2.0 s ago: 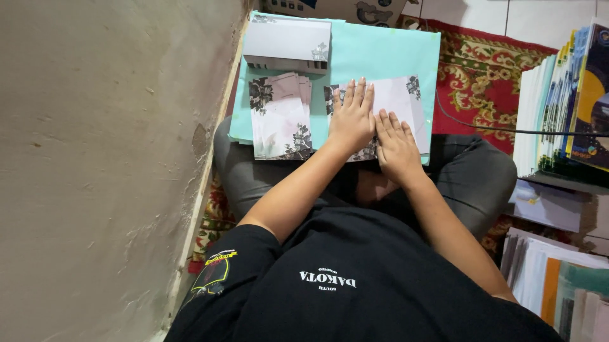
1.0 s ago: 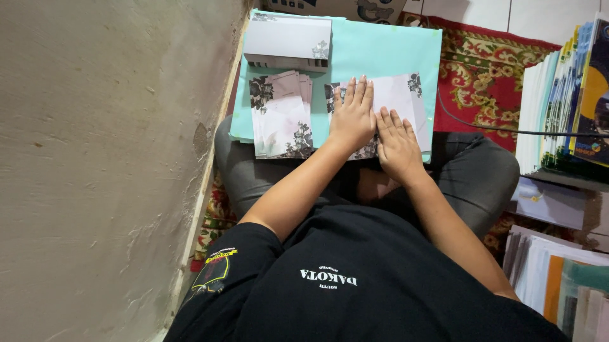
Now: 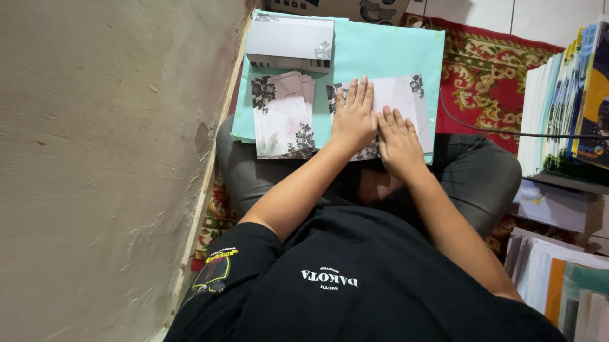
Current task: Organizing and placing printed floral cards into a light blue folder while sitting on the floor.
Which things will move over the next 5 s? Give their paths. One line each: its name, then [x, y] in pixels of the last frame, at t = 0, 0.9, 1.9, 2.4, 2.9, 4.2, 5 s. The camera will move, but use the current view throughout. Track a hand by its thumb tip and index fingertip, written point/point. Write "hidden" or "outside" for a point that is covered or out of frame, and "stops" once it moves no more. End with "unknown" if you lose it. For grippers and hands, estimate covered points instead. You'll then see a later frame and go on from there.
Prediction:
pale pink floral card: [352, 122] [353, 122] [353, 122] [352, 128] [281, 121] stops
pale pink floral card: [396, 101] [396, 101] [396, 101] [396, 101] [396, 101] [387, 117] [375, 112]
left hand: [373, 112]/[372, 85] [372, 115]/[372, 85] [373, 106]/[373, 81] [361, 175]/[380, 142] [308, 141]/[319, 125] [379, 128]/[376, 102] [382, 125]/[375, 101]
right hand: [381, 139]/[378, 113] [377, 119]/[374, 94] [381, 126]/[375, 99] [389, 123]/[384, 101] [387, 122]/[386, 101] [417, 117]/[429, 103] [397, 134]/[420, 99]

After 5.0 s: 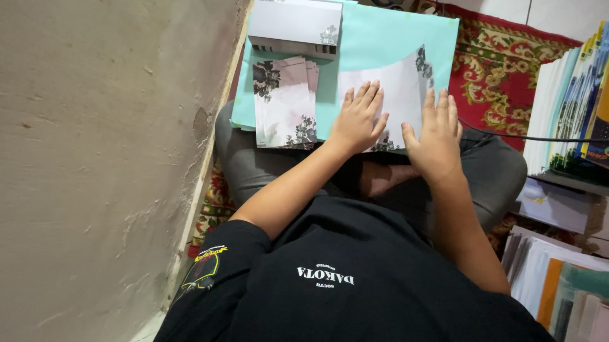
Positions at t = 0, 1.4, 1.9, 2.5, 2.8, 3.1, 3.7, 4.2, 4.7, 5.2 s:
pale pink floral card: [386, 105] [357, 113] stops
left hand: [388, 116]/[382, 91] [373, 100]/[373, 73] [374, 101]/[373, 73] [373, 98]/[373, 73] [376, 103]/[379, 73] [376, 101]/[378, 72] [374, 99]/[375, 70] [374, 100]/[374, 71] [374, 94]/[371, 66] [373, 90]/[366, 64]
right hand: [404, 127]/[430, 91] [387, 147]/[378, 122] [384, 131]/[376, 105] [382, 115]/[375, 88] [386, 128]/[379, 99] [385, 139]/[382, 107] [385, 135]/[383, 105] [379, 105]/[379, 75] [381, 107]/[379, 82] [387, 141]/[378, 112]

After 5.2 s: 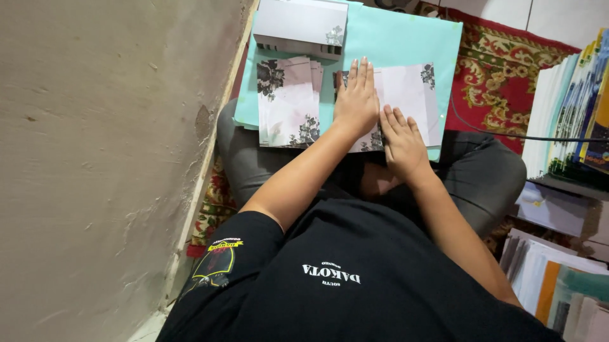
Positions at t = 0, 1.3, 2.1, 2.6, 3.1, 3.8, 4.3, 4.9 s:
pale pink floral card: [359, 111] [289, 104] stops
pale pink floral card: [401, 97] [401, 97] [399, 105] [394, 102] [389, 102] [362, 103] stops
left hand: [376, 91]/[370, 64] [301, 149]/[310, 119] [386, 119]/[387, 90] [386, 120]/[386, 91] [385, 119]/[386, 92] [365, 100]/[347, 65] [378, 101]/[379, 71] [377, 100]/[372, 70]
right hand: [390, 142]/[381, 112] [398, 106]/[394, 89] [416, 113]/[437, 95] [424, 109]/[438, 86] [414, 115]/[430, 87] [380, 136]/[377, 113] [391, 139]/[379, 109] [392, 130]/[388, 100]

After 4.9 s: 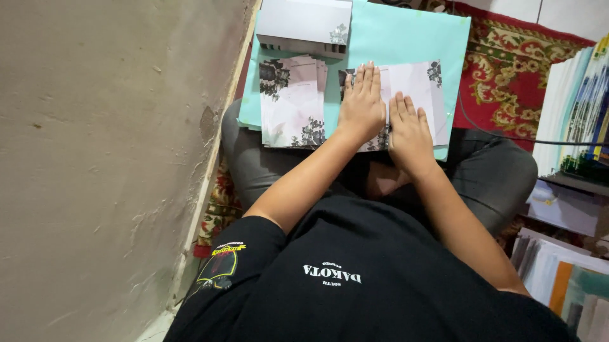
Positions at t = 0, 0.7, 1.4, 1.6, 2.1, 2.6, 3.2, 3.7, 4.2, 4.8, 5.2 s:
pale pink floral card: [364, 110] [363, 109] [363, 109] [362, 110] [362, 110] [363, 109] [364, 109] [348, 119] [289, 106] stops
pale pink floral card: [410, 87] [410, 87] [410, 87] [410, 87] [410, 87] [410, 87] [410, 87] [410, 87] [410, 87] [401, 106] [399, 107]
left hand: [381, 100]/[376, 69] [379, 99]/[377, 71] [390, 102]/[392, 78] [386, 102]/[386, 77] [383, 103]/[380, 74] [382, 102]/[380, 74] [389, 132]/[398, 103] [359, 154]/[375, 137] [336, 155]/[333, 114] [396, 142]/[393, 99] [392, 156]/[394, 103]
right hand: [397, 130]/[392, 100] [390, 112]/[382, 85] [393, 119]/[392, 90] [391, 124]/[391, 94] [389, 99]/[386, 70] [391, 111]/[381, 82] [395, 136]/[397, 108] [397, 135]/[399, 108] [397, 136]/[398, 109] [399, 130]/[406, 106] [434, 117]/[447, 93]

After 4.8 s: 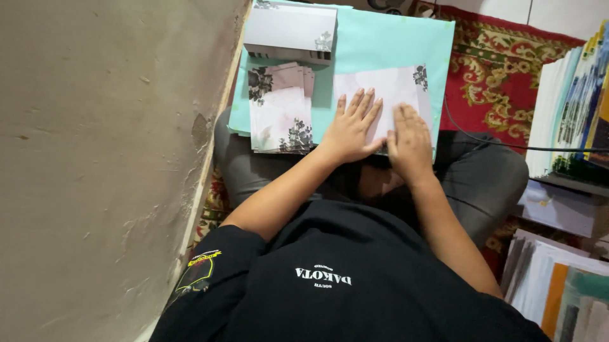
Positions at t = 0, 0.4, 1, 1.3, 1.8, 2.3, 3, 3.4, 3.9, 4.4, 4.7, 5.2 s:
pale pink floral card: [383, 108] [384, 108] [385, 109] [384, 111] [382, 112] [353, 112] stops
left hand: [386, 143]/[381, 102] [382, 158]/[382, 105] [384, 140]/[380, 101] [384, 141]/[381, 102] [379, 135]/[381, 102] [367, 91]/[357, 53] [370, 100]/[372, 72] [369, 99]/[371, 72] [368, 98]/[370, 70] [377, 97]/[380, 69] [371, 93]/[371, 68] [371, 97]/[372, 67]
right hand: [388, 131]/[395, 107] [423, 117]/[435, 94] [433, 127]/[440, 97] [425, 132]/[430, 102] [434, 111]/[413, 96] [382, 144]/[372, 114] [381, 129]/[373, 99] [377, 106]/[372, 79] [381, 132]/[376, 103] [383, 136]/[379, 102] [382, 120]/[376, 93] [384, 137]/[374, 105]

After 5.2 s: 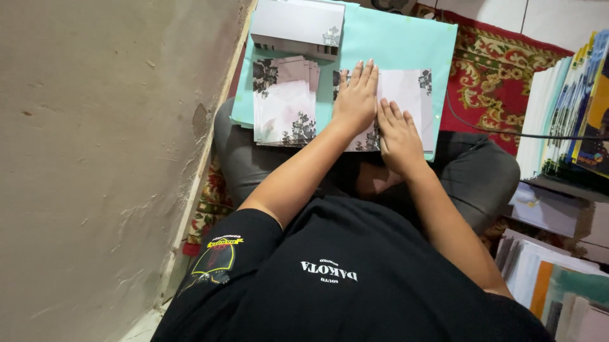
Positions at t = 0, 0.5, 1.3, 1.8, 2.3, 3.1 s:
pale pink floral card: [356, 111] [355, 111] [355, 111] [356, 112] [350, 127] [286, 101]
left hand: [374, 97]/[376, 67] [373, 94]/[374, 67] [373, 94]/[374, 67] [375, 94]/[374, 68] [348, 167]/[377, 142] [361, 128]/[364, 104]
right hand: [386, 136]/[378, 104] [385, 132]/[377, 101] [383, 140]/[381, 109] [385, 124]/[382, 91] [389, 125]/[388, 100] [390, 124]/[391, 100]

